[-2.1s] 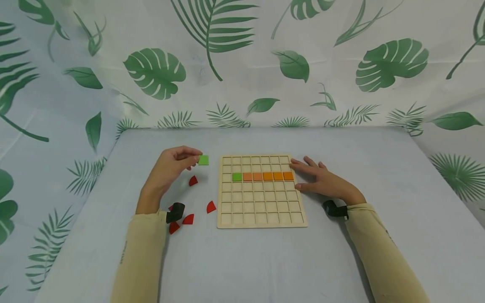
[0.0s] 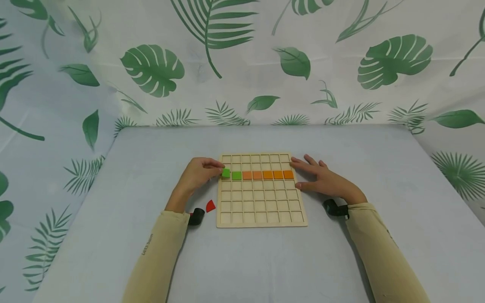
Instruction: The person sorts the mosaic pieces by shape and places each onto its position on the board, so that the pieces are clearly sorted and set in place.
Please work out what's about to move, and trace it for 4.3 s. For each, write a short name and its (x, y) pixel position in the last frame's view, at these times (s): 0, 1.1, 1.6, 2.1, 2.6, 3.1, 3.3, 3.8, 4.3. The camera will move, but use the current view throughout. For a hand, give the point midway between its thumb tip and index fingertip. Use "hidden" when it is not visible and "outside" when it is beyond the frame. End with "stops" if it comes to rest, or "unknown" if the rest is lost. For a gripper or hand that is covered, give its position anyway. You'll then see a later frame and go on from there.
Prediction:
left hand: (231, 169) (232, 170) (230, 170) (216, 160) (198, 156) (200, 173) (201, 178) (202, 178) (205, 172)

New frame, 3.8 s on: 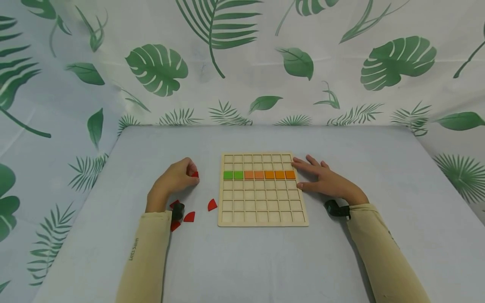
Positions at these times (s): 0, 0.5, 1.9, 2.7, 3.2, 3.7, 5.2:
red quarter-circle tile: (195, 175) (197, 172) (222, 167) (245, 165) (260, 166) (275, 170) (294, 183)
left hand: (204, 177) (208, 171) (230, 164) (252, 164) (267, 165) (282, 169) (301, 182)

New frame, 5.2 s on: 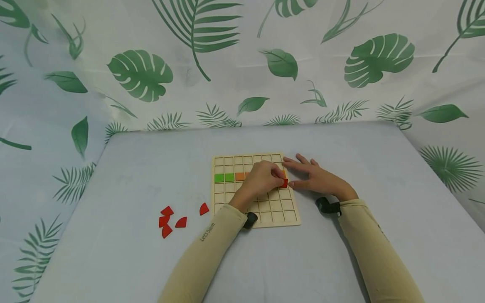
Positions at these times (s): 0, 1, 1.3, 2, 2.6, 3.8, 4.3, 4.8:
left hand: (291, 181) (289, 184) (290, 184) (288, 176) (272, 172) (226, 184) (216, 188) (214, 196)

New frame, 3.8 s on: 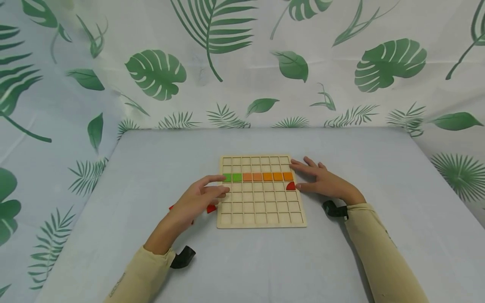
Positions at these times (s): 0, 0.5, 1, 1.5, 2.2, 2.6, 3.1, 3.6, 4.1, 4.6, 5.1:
red quarter-circle tile: (211, 208) (211, 208) (211, 208) (211, 205) (207, 202) (206, 198) (210, 196) (219, 185) (237, 179) (250, 178) (259, 177)
left hand: (234, 182) (224, 186) (222, 194) (220, 204) (218, 203) (217, 199) (219, 192) (228, 181) (243, 178) (255, 174) (267, 175)

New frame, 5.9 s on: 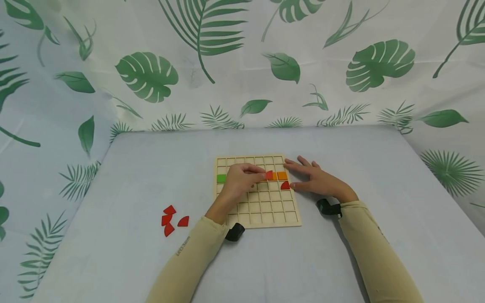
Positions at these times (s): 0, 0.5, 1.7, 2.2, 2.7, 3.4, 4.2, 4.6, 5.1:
red quarter-circle tile: (268, 175) (273, 182) stops
left hand: (274, 174) (278, 182) (280, 185) (279, 186) (277, 188) (282, 167) (254, 167) (240, 171) (218, 182)

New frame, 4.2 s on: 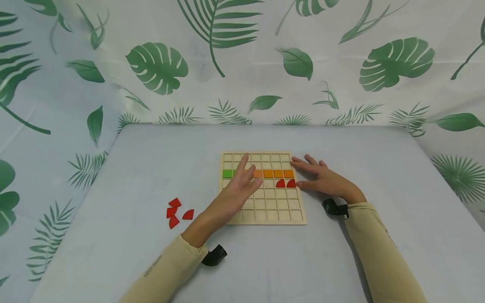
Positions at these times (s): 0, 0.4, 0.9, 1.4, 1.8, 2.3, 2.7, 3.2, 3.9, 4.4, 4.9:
red quarter-circle tile: (189, 215) (189, 215) (189, 215) (189, 215) (189, 215) (189, 215) (189, 214) (188, 211) (191, 201) (198, 197) (204, 191)
left hand: (263, 164) (248, 167) (226, 178) (208, 182) (200, 187) (198, 204) (198, 215) (198, 213) (197, 200) (203, 196) (208, 191)

